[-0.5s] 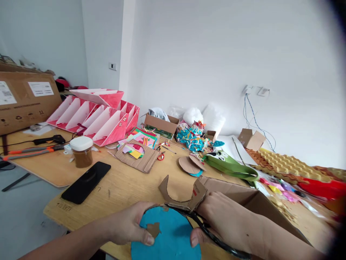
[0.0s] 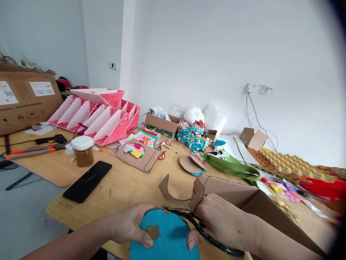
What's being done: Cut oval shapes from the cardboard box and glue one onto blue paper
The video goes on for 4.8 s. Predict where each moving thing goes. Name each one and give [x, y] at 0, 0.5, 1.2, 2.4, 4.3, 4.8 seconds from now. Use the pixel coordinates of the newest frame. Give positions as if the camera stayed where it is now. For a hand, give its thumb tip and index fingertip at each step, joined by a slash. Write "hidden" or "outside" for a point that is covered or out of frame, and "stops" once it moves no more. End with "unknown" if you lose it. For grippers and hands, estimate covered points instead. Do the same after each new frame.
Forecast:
black scissors: [201, 226] [194, 219] [160, 240] [161, 235] stops
blue oval with torn brown patch: [164, 237] [160, 235] [131, 197] hidden [129, 188] [129, 188]
large folded cardboard box piece: [246, 202] [239, 202] [239, 202] [254, 224] [193, 94] [183, 111]
left hand: [156, 255]/[173, 224] [152, 254]/[177, 227] [123, 198]/[126, 184] unknown
right hand: [185, 239]/[188, 222] [179, 230]/[197, 227] [171, 235]/[170, 236] outside/[315, 255] [185, 105]/[183, 108] [205, 165]/[198, 168]

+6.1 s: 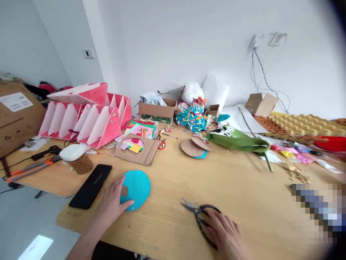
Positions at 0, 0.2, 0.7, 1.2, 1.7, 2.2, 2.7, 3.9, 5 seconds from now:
black scissors: [202, 217] [218, 212] [215, 210] stops
blue oval with torn brown patch: [135, 190] [141, 193] [156, 201] [163, 200] [167, 197] [212, 171] [226, 165] [218, 131] [195, 144]
plain brown cardboard oval: hidden hidden [155, 185] [158, 182] [161, 178] [164, 175] [170, 168] [174, 176] [175, 176]
left hand: [130, 198]/[125, 178] [131, 195]/[130, 175] [149, 195]/[148, 183] [153, 186]/[155, 184] [152, 180]/[157, 178] [150, 168]/[154, 166] [157, 160]/[158, 160] [164, 164]/[162, 166] [166, 165]/[163, 168]
right hand: [210, 227]/[205, 213] [219, 224]/[216, 213] [172, 202]/[171, 191] [179, 202]/[181, 195] [183, 204]/[186, 206] [224, 185]/[227, 190] [236, 180]/[240, 183] [227, 147]/[224, 145] [206, 156]/[200, 152]

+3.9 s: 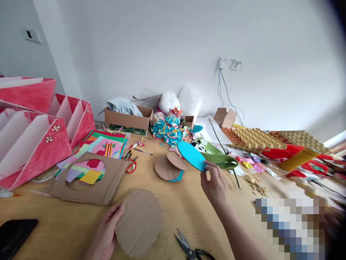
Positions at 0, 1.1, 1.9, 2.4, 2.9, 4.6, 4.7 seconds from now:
blue oval with torn brown patch: [192, 156] [168, 168] [169, 171] [177, 169] hidden [181, 167] [181, 167]
plain brown cardboard oval: [139, 222] [140, 222] [139, 222] [161, 178] hidden [153, 169] [149, 167]
cardboard oval with blue paper face: [178, 160] hidden hidden hidden [169, 177] [176, 184] [189, 178]
left hand: [126, 206]/[124, 207] [128, 207]/[126, 208] [125, 206]/[126, 207] [150, 168]/[152, 167] unknown
right hand: [201, 172]/[198, 171] [180, 179]/[174, 174] [182, 183]/[173, 174] [172, 171]/[176, 161] [173, 173]/[178, 159] [186, 187]/[187, 180] [202, 183]/[206, 178]

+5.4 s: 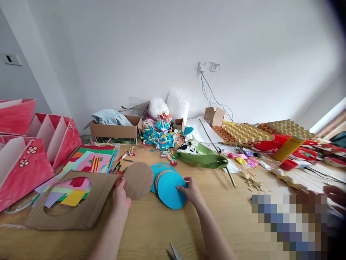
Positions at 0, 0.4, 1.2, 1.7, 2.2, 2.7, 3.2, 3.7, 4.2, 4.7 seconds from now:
blue oval with torn brown patch: [159, 173] [159, 173] [147, 184] hidden hidden hidden hidden hidden hidden hidden
cardboard oval with blue paper face: [172, 190] [179, 188] [166, 192] [152, 210] [142, 211] [151, 188] [155, 198] [154, 197] [164, 218] [186, 213]
green felt panda bag: [200, 155] [200, 155] [200, 155] [200, 155] [200, 155] [200, 155] [200, 155] [197, 154] [195, 170] [198, 168]
long green stick: [217, 152] [217, 152] [217, 152] [217, 152] [217, 152] [217, 152] [217, 152] [217, 152] [217, 152] [230, 164]
left hand: [126, 179]/[125, 176] [118, 179]/[120, 176] [143, 176]/[147, 174] [141, 200]/[143, 185] [132, 187]/[137, 180] [142, 183]/[140, 171] [150, 195]/[148, 179] [149, 188]/[147, 178] [154, 207]/[161, 185] [179, 199]/[183, 183]
right hand: [177, 187]/[184, 181] [188, 182]/[189, 180] [173, 180]/[174, 173] [178, 211]/[167, 189] [166, 174]/[169, 174] [167, 189]/[163, 177] [181, 173]/[179, 171] [206, 161]/[208, 164] [186, 186]/[183, 191] [241, 197]/[238, 187]

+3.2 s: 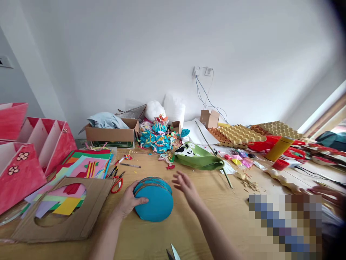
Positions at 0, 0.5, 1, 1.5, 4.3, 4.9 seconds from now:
cardboard oval with blue paper face: [154, 202] [152, 202] [162, 224] [185, 216] hidden [76, 234]
green felt panda bag: [196, 157] [194, 156] [192, 173] [195, 171] hidden [119, 105]
long green stick: [214, 153] [214, 153] [214, 153] [226, 165] [204, 153] [204, 153]
left hand: [148, 199]/[146, 183] [147, 193]/[144, 182] [152, 212]/[159, 189] [178, 202]/[181, 186] unknown
right hand: [179, 177]/[177, 174] [203, 163]/[205, 166] [184, 189]/[181, 194] [237, 198]/[234, 188] unknown

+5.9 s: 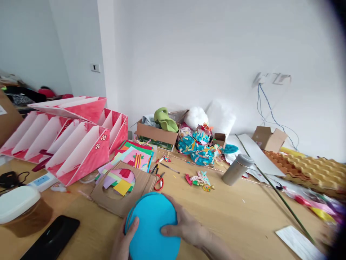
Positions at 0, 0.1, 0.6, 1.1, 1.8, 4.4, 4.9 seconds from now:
cardboard oval with blue paper face: [154, 227] [175, 193] [183, 163] stops
flat cardboard piece with oval hole: [124, 188] [124, 188] [124, 188] [124, 188] [124, 188] hidden [150, 247]
left hand: [136, 215]/[132, 209] [134, 215]/[133, 206] [143, 221]/[150, 213] [146, 225]/[153, 219] [150, 228]/[152, 223] [119, 214]/[137, 221] [128, 246]/[140, 221]
right hand: [166, 237]/[162, 195] [182, 193]/[182, 180] [186, 163]/[186, 164] unknown

